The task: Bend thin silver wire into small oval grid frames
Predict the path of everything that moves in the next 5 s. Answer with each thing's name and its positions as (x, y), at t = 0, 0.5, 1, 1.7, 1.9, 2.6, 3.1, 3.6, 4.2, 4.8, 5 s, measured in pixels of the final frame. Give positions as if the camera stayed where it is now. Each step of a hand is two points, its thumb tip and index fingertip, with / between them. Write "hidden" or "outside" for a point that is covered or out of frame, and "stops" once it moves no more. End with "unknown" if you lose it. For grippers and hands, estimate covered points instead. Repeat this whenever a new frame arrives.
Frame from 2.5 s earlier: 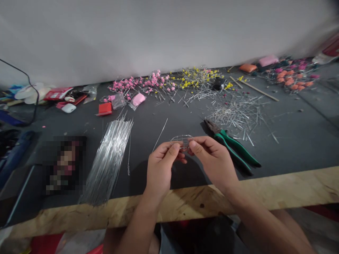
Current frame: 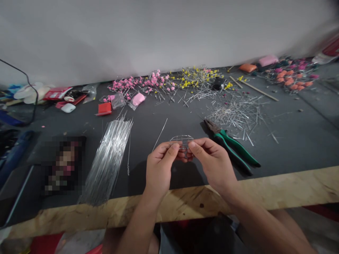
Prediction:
small oval silver wire grid frame: (183, 143) (183, 142) (184, 144) (179, 144) (178, 143) (178, 144) (175, 145) (177, 145) (175, 146) (172, 150) (173, 148)
left hand: (178, 145)/(182, 145) (180, 145)/(182, 146) (190, 150)/(190, 149) (183, 147)/(186, 148) (184, 147)/(187, 147) (185, 150)/(187, 149) (181, 150)/(182, 153) (184, 149)/(184, 152) (182, 152)/(184, 154) (178, 154)/(178, 158) (179, 153)/(177, 157)
right hand: (190, 144)/(189, 149) (191, 143)/(189, 149) (193, 147)/(191, 151) (188, 147)/(189, 150) (187, 146)/(188, 150) (188, 145)/(188, 149) (184, 150)/(184, 153) (185, 150)/(183, 151) (185, 152)/(185, 155) (183, 156)/(182, 159) (182, 155)/(181, 157)

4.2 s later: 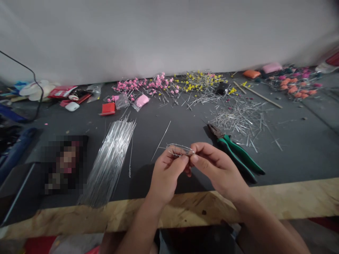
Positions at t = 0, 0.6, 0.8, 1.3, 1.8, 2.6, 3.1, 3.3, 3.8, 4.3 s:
small oval silver wire grid frame: (180, 150) (177, 153) (177, 151) (181, 146) (183, 144) (183, 143) (183, 142) (183, 142) (182, 144) (179, 146)
left hand: (187, 155)/(188, 158) (183, 157)/(183, 161) (183, 157)/(181, 160) (187, 150)/(187, 156) (173, 142)/(173, 144) (173, 143)/(175, 145) (176, 143)/(176, 144) (176, 144)/(176, 145) (174, 144)/(172, 144) (170, 143)/(168, 144)
right hand: (190, 156)/(190, 159) (189, 160)/(188, 163) (187, 158)/(187, 161) (189, 151)/(190, 155) (191, 146)/(190, 151) (191, 146)/(189, 148) (191, 147)/(190, 149) (190, 148)/(189, 150) (189, 149)/(189, 151) (183, 162)/(186, 159)

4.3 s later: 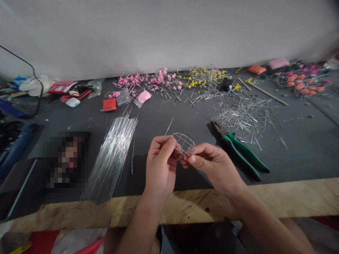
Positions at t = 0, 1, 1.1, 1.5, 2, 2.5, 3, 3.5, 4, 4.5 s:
small oval silver wire grid frame: (183, 143) (192, 145) (193, 146) (193, 147) (189, 147) (187, 146) (181, 145) (185, 150) (191, 150) (191, 149)
left hand: (175, 139)/(172, 141) (185, 151)/(188, 148) (186, 153)/(188, 149) (184, 152)/(186, 149) (182, 144)/(183, 147) (181, 141)/(178, 144) (173, 141)/(170, 143) (177, 146)/(173, 150) (184, 146)/(181, 149) (180, 143)/(182, 146)
right hand: (188, 159)/(190, 157) (190, 150)/(190, 152) (190, 150)/(191, 152) (191, 155)/(191, 152) (191, 159)/(188, 159) (192, 157)/(189, 161) (186, 159)/(180, 161) (192, 163)/(189, 169) (194, 159)/(194, 166) (195, 158)/(195, 162)

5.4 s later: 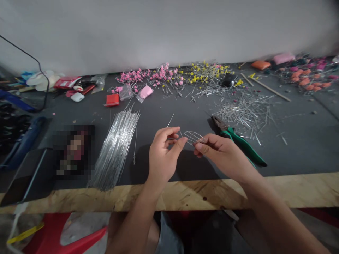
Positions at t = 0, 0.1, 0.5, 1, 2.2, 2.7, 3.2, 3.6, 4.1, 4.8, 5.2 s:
small oval silver wire grid frame: (193, 138) (193, 138) (194, 139) (197, 148) (197, 152) (193, 144) (192, 145) (195, 144) (196, 144) (190, 144) (191, 142)
left hand: (185, 139)/(180, 130) (185, 140)/(179, 130) (183, 140)/(187, 134) (189, 148)/(191, 148) (188, 151)/(190, 154) (184, 143)/(184, 141) (182, 142)/(182, 143) (184, 144)/(185, 140) (186, 142)/(184, 140) (184, 141)/(184, 137) (187, 142)/(185, 142)
right hand: (195, 145)/(197, 151) (195, 146)/(198, 152) (197, 147)/(199, 153) (201, 155)/(203, 161) (201, 156)/(204, 163) (197, 150)/(198, 158) (195, 151)/(198, 159) (198, 151)/(200, 158) (198, 151)/(199, 157) (194, 148)/(195, 155) (190, 146)/(188, 147)

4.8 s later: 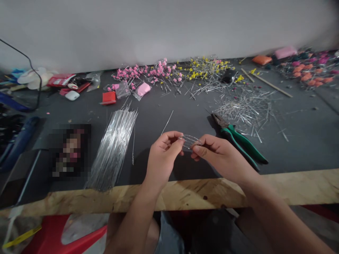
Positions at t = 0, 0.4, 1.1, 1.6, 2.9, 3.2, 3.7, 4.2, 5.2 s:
small oval silver wire grid frame: (190, 143) (191, 141) (196, 138) (202, 142) (192, 157) (191, 158) (183, 142) (188, 140) (189, 143)
left hand: (183, 140)/(183, 136) (186, 140)/(185, 140) (193, 143)/(193, 140) (195, 144)/(195, 142) (184, 160)/(183, 158) (185, 160)/(183, 160) (182, 145)/(184, 147) (189, 145)/(190, 144) (188, 144)/(190, 139)
right hand: (194, 147)/(195, 154) (190, 145)/(188, 146) (193, 139)/(194, 145) (200, 142)/(202, 148) (188, 157)/(183, 149) (187, 158)/(182, 149) (188, 146)/(186, 140) (191, 142)/(187, 142) (192, 142)/(188, 143)

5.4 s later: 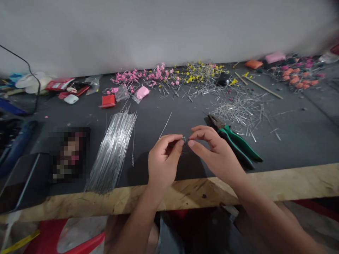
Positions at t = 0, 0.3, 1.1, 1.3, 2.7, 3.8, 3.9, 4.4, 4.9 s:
left hand: (183, 142)/(183, 137) (184, 144)/(186, 138) (183, 143)/(188, 140) (182, 143)/(188, 140) (178, 138)/(175, 130) (177, 137)/(176, 133) (176, 136)/(177, 133) (177, 138)/(178, 133) (177, 139)/(179, 131)
right hand: (189, 143)/(189, 141) (189, 145)/(187, 147) (190, 144)/(185, 147) (189, 144)/(184, 147) (190, 136)/(188, 136) (190, 136)/(182, 138) (190, 135)/(183, 138) stops

